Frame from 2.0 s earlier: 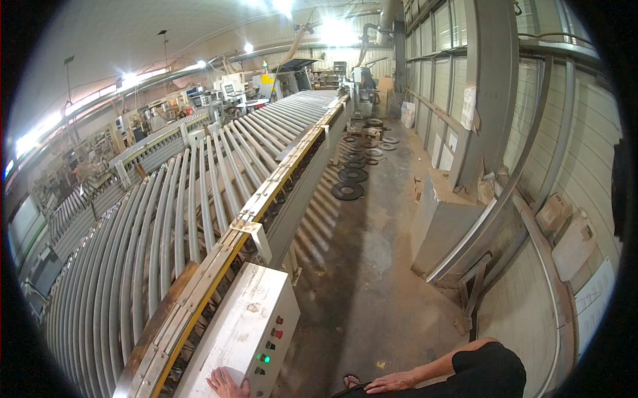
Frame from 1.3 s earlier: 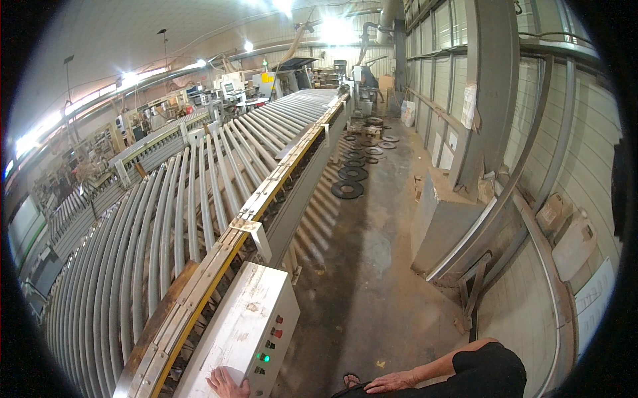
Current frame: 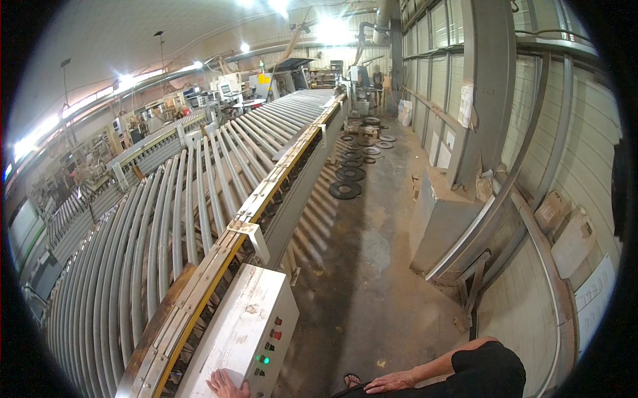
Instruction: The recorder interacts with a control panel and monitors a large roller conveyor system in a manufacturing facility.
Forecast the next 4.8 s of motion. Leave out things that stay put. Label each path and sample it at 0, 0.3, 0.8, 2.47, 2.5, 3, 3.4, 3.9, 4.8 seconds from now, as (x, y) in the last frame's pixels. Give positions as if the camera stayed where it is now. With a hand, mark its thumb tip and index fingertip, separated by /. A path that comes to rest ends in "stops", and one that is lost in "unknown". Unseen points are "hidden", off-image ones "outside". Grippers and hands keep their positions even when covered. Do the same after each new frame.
right hand: (387, 394)/(365, 393) (385, 394)/(365, 393) (384, 393)/(365, 393) (388, 397)/(365, 391) (388, 397)/(365, 391) (390, 397)/(367, 390) outside/(368, 389) outside/(366, 390) outside

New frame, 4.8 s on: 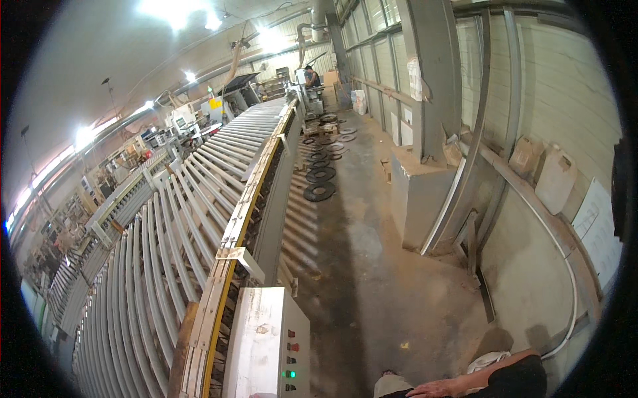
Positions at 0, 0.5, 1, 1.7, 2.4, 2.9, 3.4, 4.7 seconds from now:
right hand: outside (450, 384)/(426, 383) (451, 384)/(434, 375) (455, 377)/(440, 372) stops

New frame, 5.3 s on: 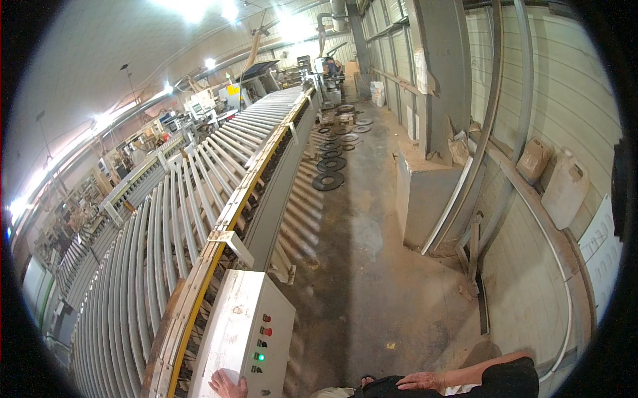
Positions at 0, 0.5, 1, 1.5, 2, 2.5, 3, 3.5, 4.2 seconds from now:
right hand: (414, 391)/(399, 388) (413, 390)/(399, 386) (413, 386)/(399, 386) (385, 366)/(368, 353) unknown

